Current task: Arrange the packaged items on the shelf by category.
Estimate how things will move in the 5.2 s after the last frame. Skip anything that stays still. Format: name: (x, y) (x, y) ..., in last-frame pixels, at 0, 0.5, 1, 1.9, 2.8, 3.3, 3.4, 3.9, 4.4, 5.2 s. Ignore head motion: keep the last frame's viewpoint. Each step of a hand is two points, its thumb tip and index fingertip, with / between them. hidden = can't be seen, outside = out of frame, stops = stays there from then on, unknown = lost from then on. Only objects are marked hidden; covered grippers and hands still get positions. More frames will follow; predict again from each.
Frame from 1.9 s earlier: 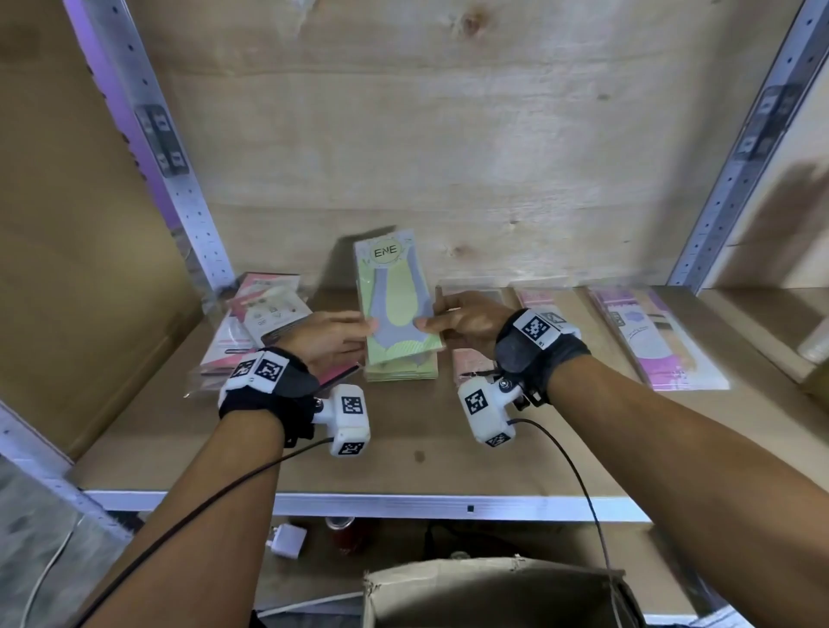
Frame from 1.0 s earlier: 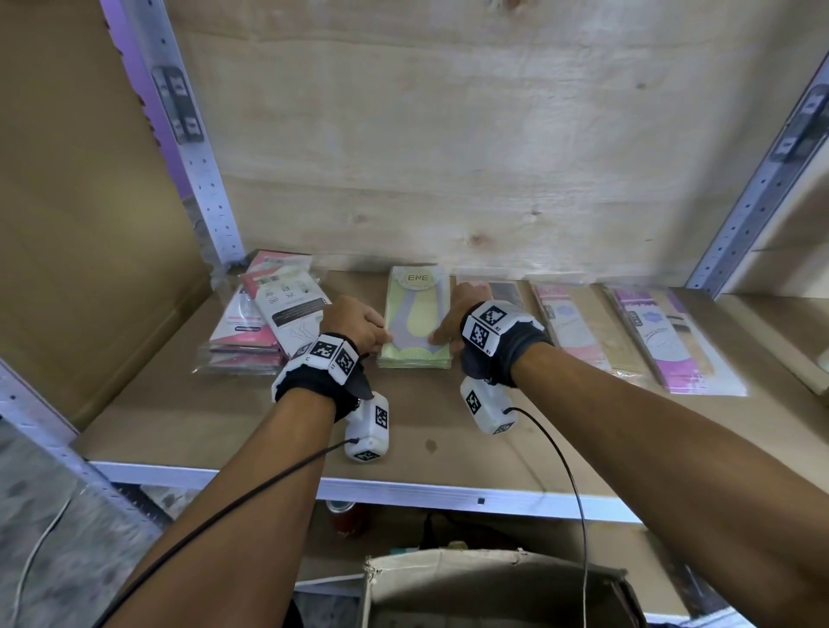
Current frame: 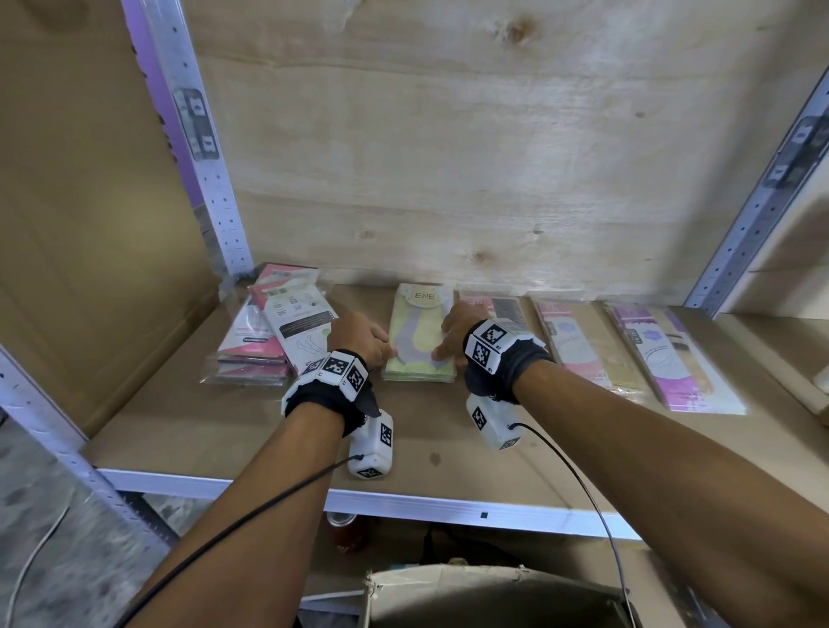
black stocking packet with pink label: (302, 321) (305, 334) (324, 322) (626, 270) (675, 328) (554, 307) (538, 316) (523, 333) (523, 336) (505, 342)
left hand: (395, 348)/(389, 348) (282, 326)/(270, 322) (276, 341)/(295, 308) (550, 281)/(557, 279) (647, 366)/(641, 333) (517, 341)/(509, 320) (504, 346)/(487, 327) (487, 359)/(468, 341) (480, 359)/(464, 342) (344, 303)/(352, 303)
right hand: (435, 358)/(454, 340) (354, 329)/(358, 321) (358, 314)/(354, 303) (600, 309)/(595, 288) (680, 370)/(677, 356) (557, 343)/(563, 331) (542, 347)/(556, 342) (528, 360)/(543, 355) (528, 366)/(538, 364) (429, 317)/(431, 315)

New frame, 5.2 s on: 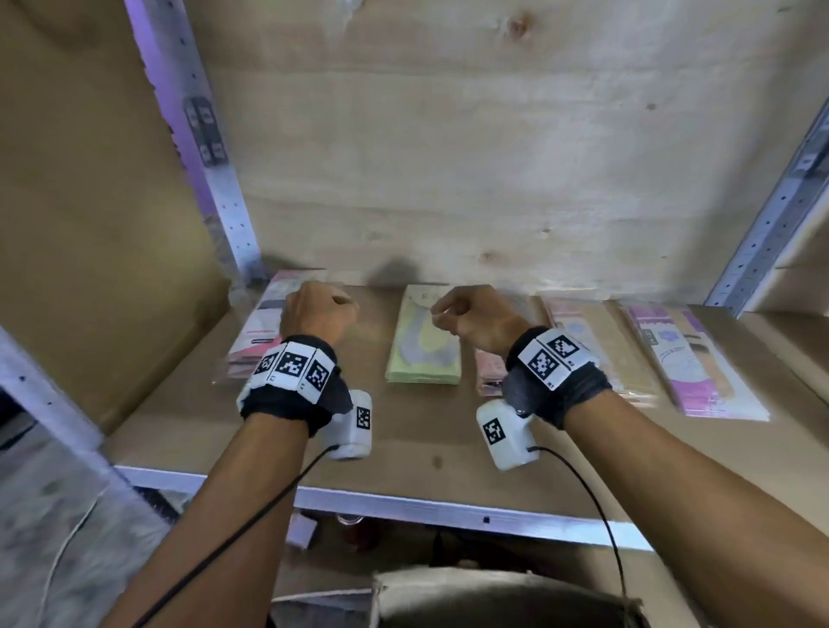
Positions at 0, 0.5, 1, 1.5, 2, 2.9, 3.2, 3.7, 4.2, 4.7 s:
beige stocking packet with pink label: (268, 317) (286, 309) (322, 282) (495, 301) (562, 406) (551, 400) (558, 400) (576, 355) (567, 322) (562, 325)
left hand: (348, 305)/(357, 305) (265, 337)/(257, 328) (278, 326)/(310, 290) (517, 242)/(505, 248) (489, 304)/(475, 296) (486, 306)/(497, 326) (498, 311)/(499, 339) (480, 278)/(511, 328) (576, 383)/(569, 376) (542, 371)/(556, 380)
right hand: (432, 319)/(435, 317) (287, 330)/(293, 328) (349, 283)/(343, 274) (551, 286)/(534, 286) (598, 394)/(586, 397) (590, 396)/(579, 397) (598, 397)/(592, 399) (617, 358)/(596, 354) (587, 382)/(582, 355) (604, 383)/(583, 367)

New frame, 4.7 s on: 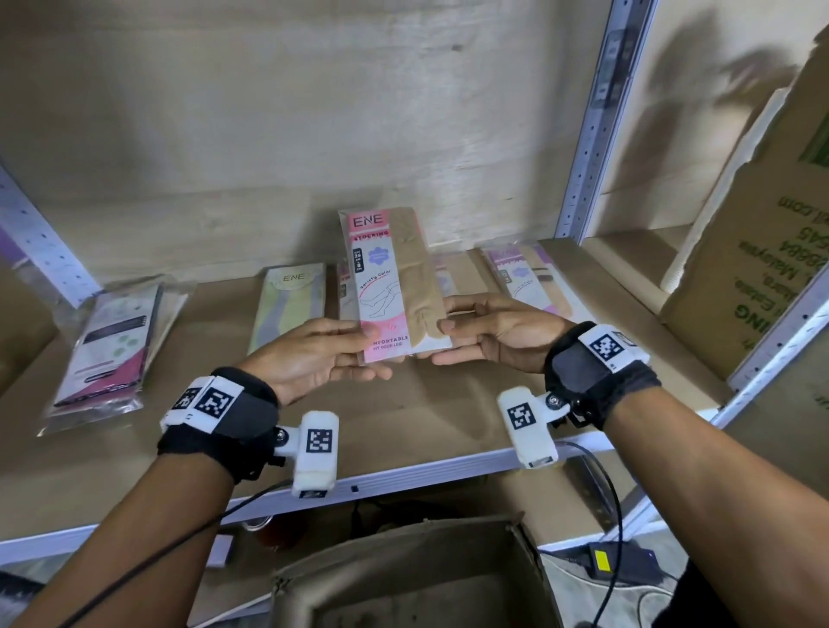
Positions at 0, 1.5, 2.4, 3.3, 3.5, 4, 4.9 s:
beige stocking packet with pink label: (395, 282) (460, 296) (447, 283) stops
black stocking packet with pink label: (109, 343) (109, 343) (109, 343) (114, 356) (140, 332) (210, 244) (419, 361)
left hand: (379, 332)/(399, 338) (448, 325)/(431, 318) (206, 308)/(208, 311) (70, 406)/(91, 380) (99, 382)/(106, 334) (199, 204)/(204, 216) (321, 264)/(337, 303)
right hand: (439, 330)/(421, 320) (485, 311)/(503, 299) (352, 294)/(345, 295) (173, 363)/(156, 349) (183, 315)/(175, 306) (310, 212)/(292, 225) (464, 346)/(453, 343)

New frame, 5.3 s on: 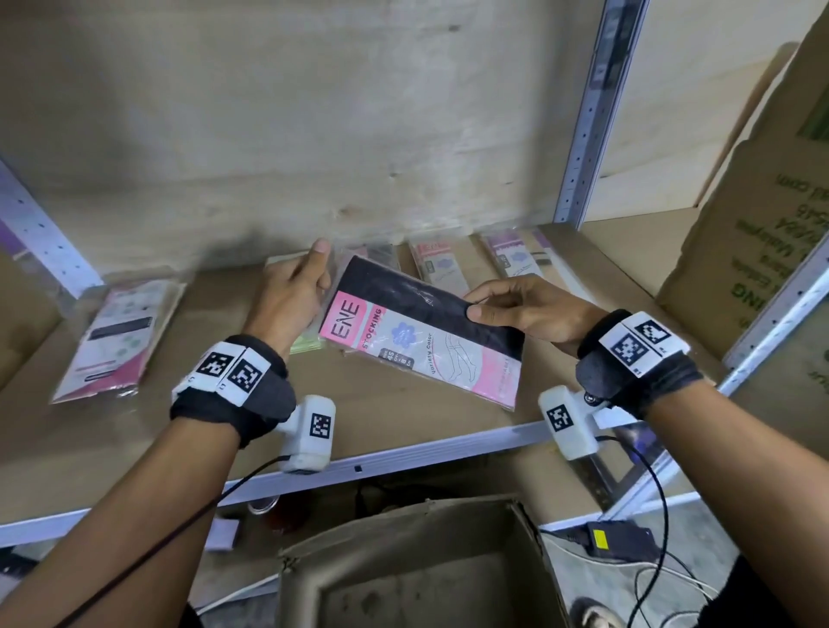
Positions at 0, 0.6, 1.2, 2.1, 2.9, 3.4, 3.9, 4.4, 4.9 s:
black stocking packet with pink label: (425, 331) (417, 322) (414, 318) (423, 267) (426, 291) (382, 262) (366, 282) (371, 284) (362, 271)
left hand: (324, 238)/(320, 286) (372, 325)/(371, 306) (326, 248)/(346, 266) (410, 305)/(412, 313) (408, 327)/(403, 324) (356, 297)/(347, 293) (348, 311)/(335, 308) (351, 311)/(338, 310) (175, 265)/(175, 279)
right hand: (471, 315)/(463, 310) (464, 308)/(456, 307) (461, 306)/(455, 308) (438, 305)/(443, 290) (451, 326)/(461, 326) (420, 296)/(424, 281) (397, 299)/(407, 291) (398, 303)/(409, 292) (307, 251)/(309, 252)

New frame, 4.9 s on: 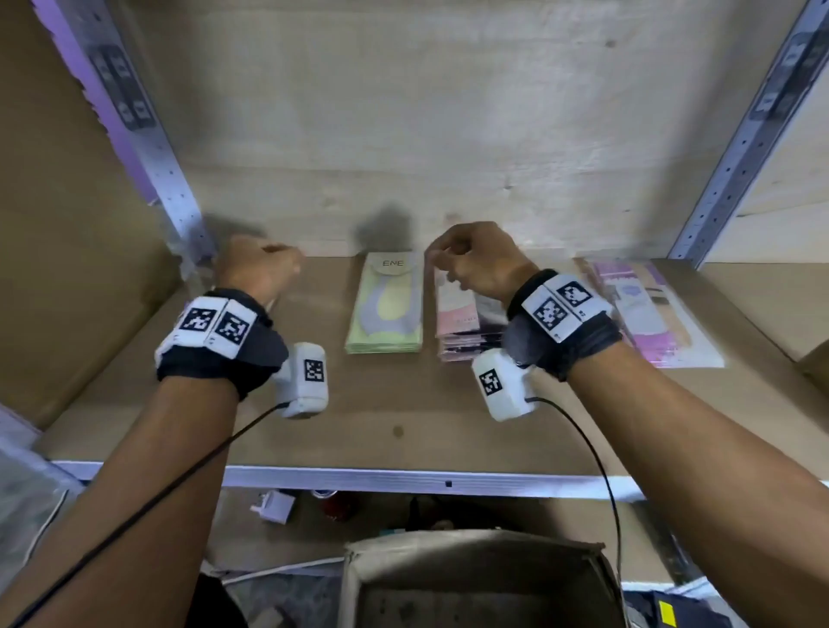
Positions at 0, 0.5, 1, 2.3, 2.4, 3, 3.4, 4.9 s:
beige stocking packet with pink label: (233, 310) (220, 309) (241, 320) (528, 353) (528, 361) (514, 320) (513, 308) (465, 277)
left hand: (302, 250)/(297, 263) (201, 329)/(195, 338) (201, 352)/(215, 351) (435, 265)/(416, 251) (430, 267)/(422, 264) (406, 256)/(422, 279) (430, 260)/(449, 276) (451, 280)/(454, 279)
right hand: (429, 255)/(429, 256) (242, 319)/(247, 320) (284, 340)/(282, 311) (566, 352)/(550, 352) (577, 355)/(557, 357) (589, 315)/(566, 314) (574, 308)/(554, 304) (548, 289)/(532, 285)

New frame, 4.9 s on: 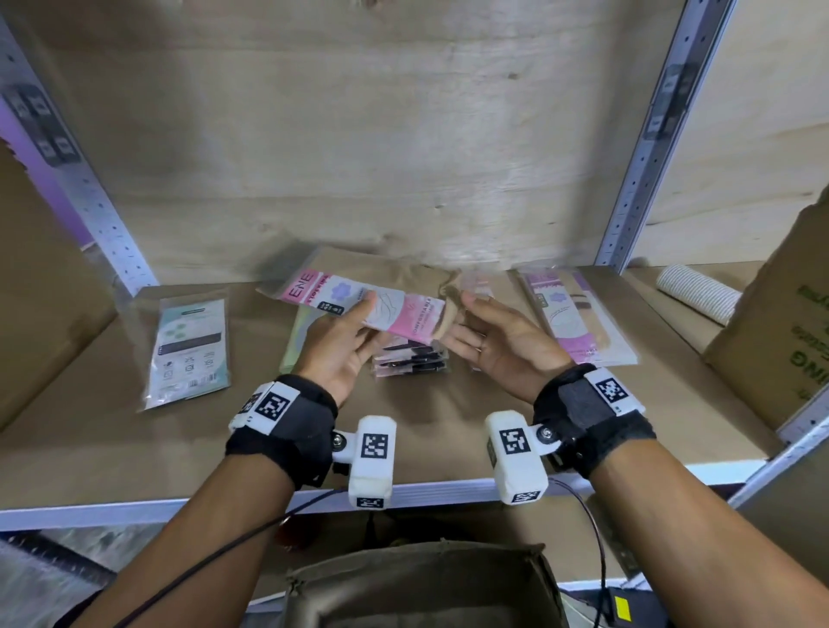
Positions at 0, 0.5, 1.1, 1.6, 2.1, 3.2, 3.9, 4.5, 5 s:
beige stocking packet with pink label: (372, 295) (373, 292) (354, 285) (368, 289) (372, 282) (398, 334) (474, 227) (500, 303) (500, 309)
left hand: (373, 298)/(378, 297) (366, 290)/(372, 286) (351, 288)/(353, 281) (410, 324)/(389, 294) (414, 323)/(391, 288) (403, 398)/(408, 361) (455, 273)/(451, 261) (493, 327)/(473, 316) (480, 319)/(462, 303)
right hand: (459, 301)/(446, 298) (448, 328)/(448, 320) (454, 333)/(432, 308) (441, 323)/(433, 308) (448, 333)/(451, 325) (436, 388)/(438, 382) (503, 281)/(505, 279) (531, 329)/(550, 320) (528, 331)/(552, 317)

